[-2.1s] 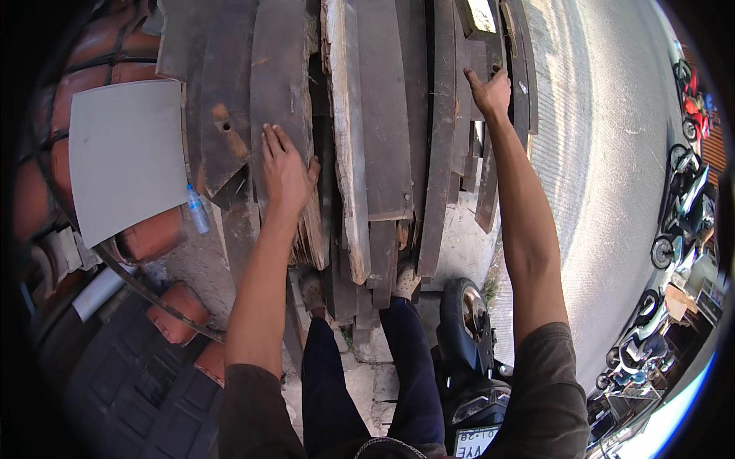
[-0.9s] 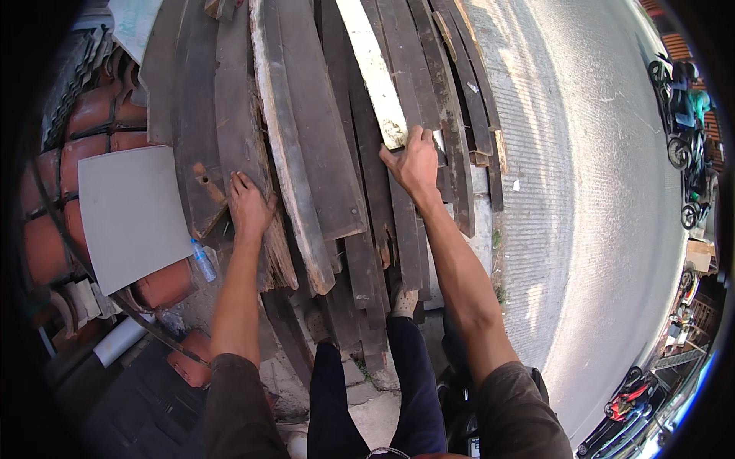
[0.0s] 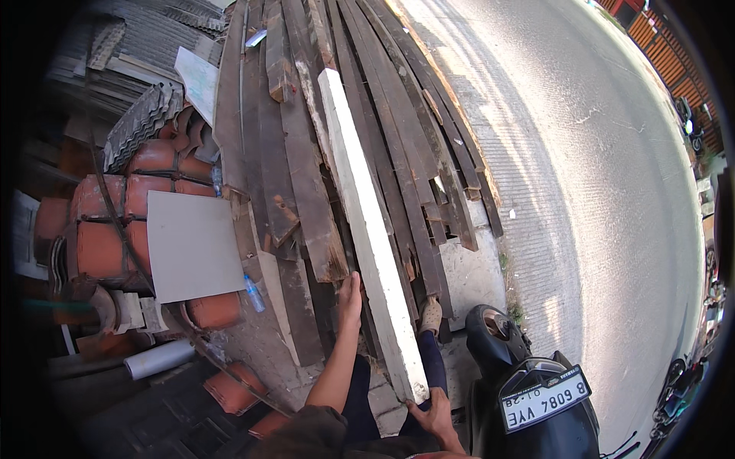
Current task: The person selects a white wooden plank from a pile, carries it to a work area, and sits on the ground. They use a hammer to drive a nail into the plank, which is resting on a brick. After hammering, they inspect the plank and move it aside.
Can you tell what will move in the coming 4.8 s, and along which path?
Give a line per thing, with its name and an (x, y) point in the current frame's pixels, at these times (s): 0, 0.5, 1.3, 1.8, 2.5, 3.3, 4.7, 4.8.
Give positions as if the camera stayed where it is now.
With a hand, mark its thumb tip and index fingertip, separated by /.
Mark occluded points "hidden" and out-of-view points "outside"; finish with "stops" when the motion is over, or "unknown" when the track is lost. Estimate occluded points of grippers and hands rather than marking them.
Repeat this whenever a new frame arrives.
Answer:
half-white wooden plank: (342, 126) (316, 138) (307, 173) (303, 156) (343, 170) (345, 192) (325, 381) (337, 394)
left hand: (351, 273)/(357, 273) (394, 302)/(365, 288) (426, 345)/(396, 328) (358, 282)/(377, 278) (384, 280)/(397, 278) (379, 320)/(380, 323) (334, 368)/(343, 354) (335, 376)/(342, 361)
right hand: (406, 404)/(427, 396) (406, 454)/(428, 446) (410, 443)/(437, 433) (431, 449)/(459, 442) (428, 437)/(450, 428) (404, 436)/(421, 432) outside outside

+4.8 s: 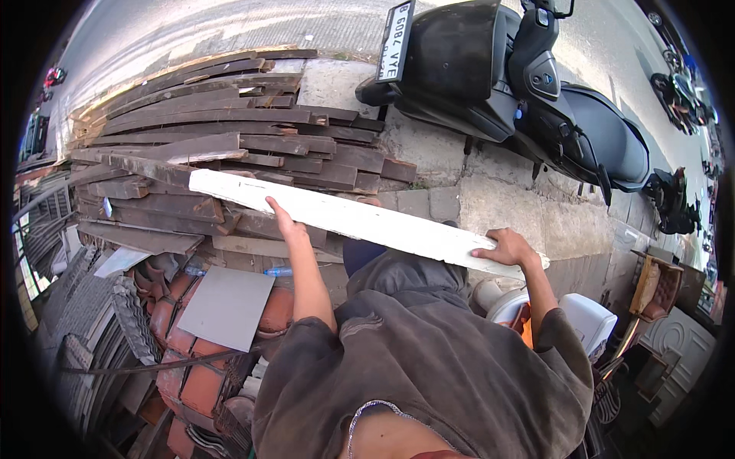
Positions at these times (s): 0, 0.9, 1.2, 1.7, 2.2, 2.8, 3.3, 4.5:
half-white wooden plank: (235, 189) (360, 247) (361, 243) (441, 259) (488, 232) (560, 224) (595, 225) (619, 253)
left hand: (264, 198)/(280, 195) (325, 214)/(340, 203) (325, 223)/(337, 215) (386, 234)/(382, 231) (484, 237)/(471, 232) (554, 237)/(542, 233) (598, 236)/(586, 233) (620, 254)/(607, 248)
right hand: (474, 256)/(490, 243) (530, 287)/(537, 275) (526, 289)/(532, 279) (565, 304)/(567, 299) (602, 293)/(603, 283) (637, 276)/(637, 271) (653, 269)/(654, 264) (662, 283)/(665, 276)

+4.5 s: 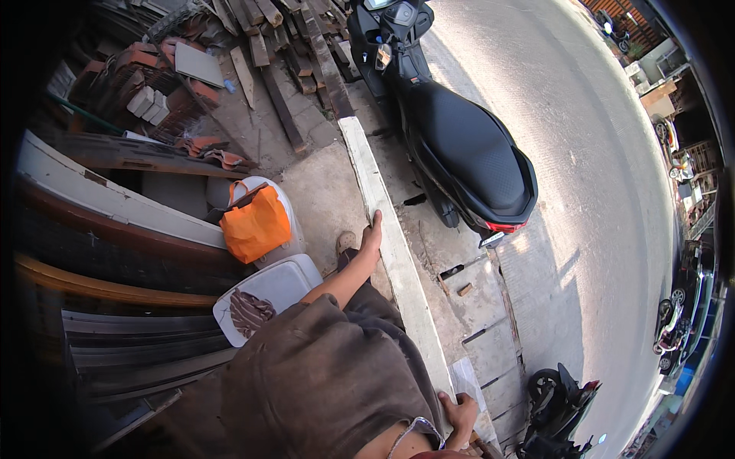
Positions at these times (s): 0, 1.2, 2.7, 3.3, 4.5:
half-white wooden plank: (361, 155) (359, 275) (345, 414) (325, 448) outside
left hand: (378, 212)/(379, 226) (333, 287)/(346, 283) (349, 435)/(350, 433) (328, 442)/(334, 437) outside
right hand: (440, 397)/(458, 402) (391, 455)/outside outside outside outside

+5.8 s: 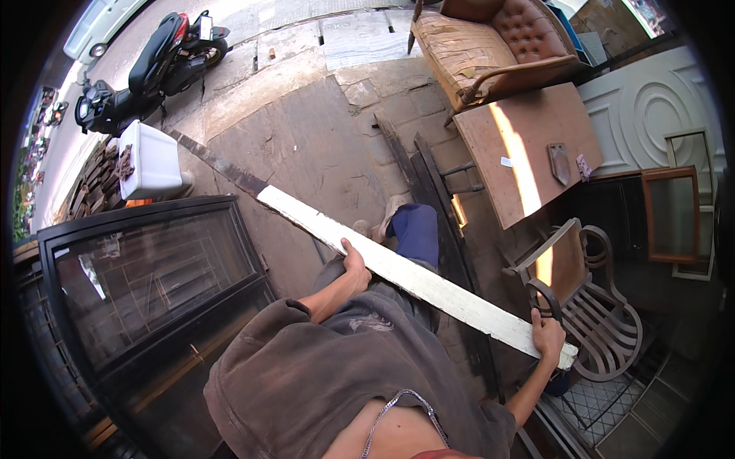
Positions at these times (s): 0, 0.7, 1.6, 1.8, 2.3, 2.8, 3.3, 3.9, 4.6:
half-white wooden plank: (293, 210) (357, 237) (362, 277) (361, 285) (366, 281) (368, 272) (365, 270) (370, 274) (390, 259)
left hand: (341, 237)/(364, 244) (410, 265)/(420, 271) (429, 327)/(433, 327) (432, 342)/(433, 344) (335, 312)/(342, 316) (315, 243)/(320, 243) (327, 248)/(332, 240) (338, 249)/(347, 241) (329, 252)/(325, 249)
right hand: (535, 310)/(539, 329) (569, 329)/(571, 340) (411, 314)/(428, 310) (408, 322)/(424, 320) (408, 320)/(426, 312) (411, 306)/(423, 302) (411, 308)/(421, 304) (418, 315)/(426, 313) (425, 305)/(435, 301)

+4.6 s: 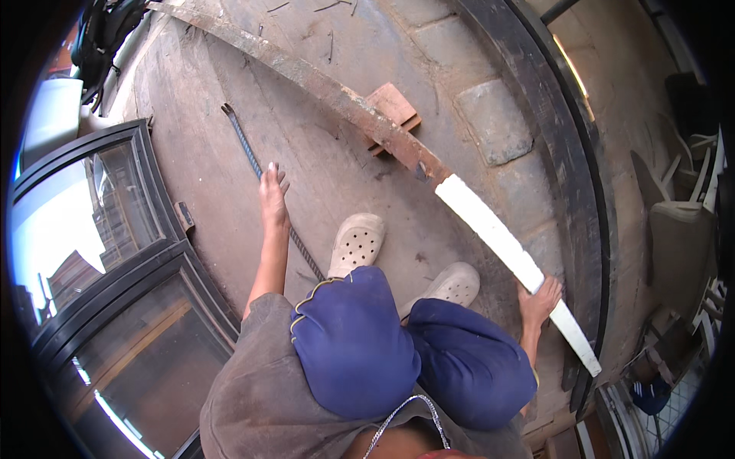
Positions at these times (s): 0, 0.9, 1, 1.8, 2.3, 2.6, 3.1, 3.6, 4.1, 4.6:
half-white wooden plank: (436, 178) (418, 156) (415, 155) (423, 165) (440, 173) (444, 174) (440, 175) (434, 166) stops
claw hammer with orange handle: hidden (461, 369) (452, 366) (493, 358) (487, 238) (511, 257) (429, 271) (461, 227) (474, 218) (477, 226)
left hand: (269, 166)/(274, 166) (297, 80)/(287, 76) (312, 67)/(303, 62) (335, 50)/(329, 41) (399, 77)/(391, 68) (398, 80)/(390, 76) (396, 84)/(387, 80) (398, 83)/(386, 79) stops
right hand: (521, 283)/(544, 274) (428, 357)/(436, 365) (424, 363)/(430, 372) (488, 358)/(480, 360) (479, 268)/(491, 259) (472, 261)/(479, 253) (423, 275)/(438, 264) (455, 249)/(465, 244) (460, 244)/(469, 246) (461, 249)/(472, 245)

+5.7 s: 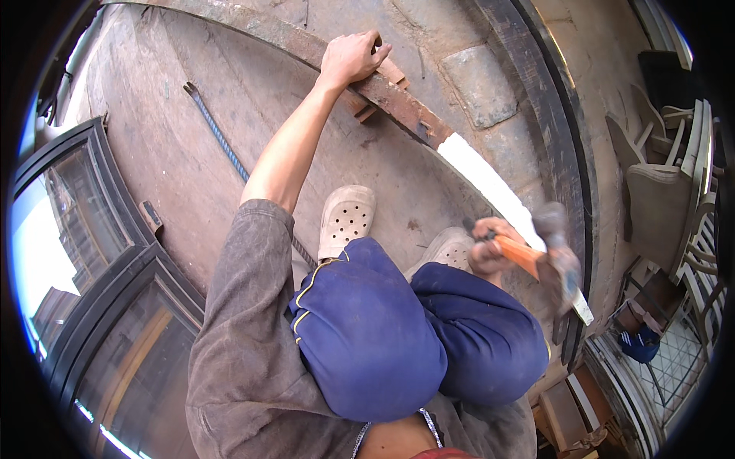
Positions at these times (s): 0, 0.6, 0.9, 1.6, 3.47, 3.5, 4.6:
half-white wooden plank: (436, 135) (439, 133) (446, 134) (447, 128) (464, 133) (453, 127) (454, 125)
claw hammer with orange handle: (523, 255) (472, 177) (512, 249) (498, 184) (520, 216) (482, 186) (511, 164)
left hand: (397, 45)/(381, 42) (399, 47)/(383, 45) (398, 47)/(381, 46) (399, 46)/(383, 43) (413, 43)/(398, 38) (412, 44)/(397, 40) (400, 42)/(387, 41)
right hand: (489, 239)/(495, 223) (462, 209)/(466, 212) (479, 224)/(487, 214) (482, 216)/(493, 205) (487, 215)/(497, 211) (481, 211)/(492, 207) (490, 205)/(502, 201)

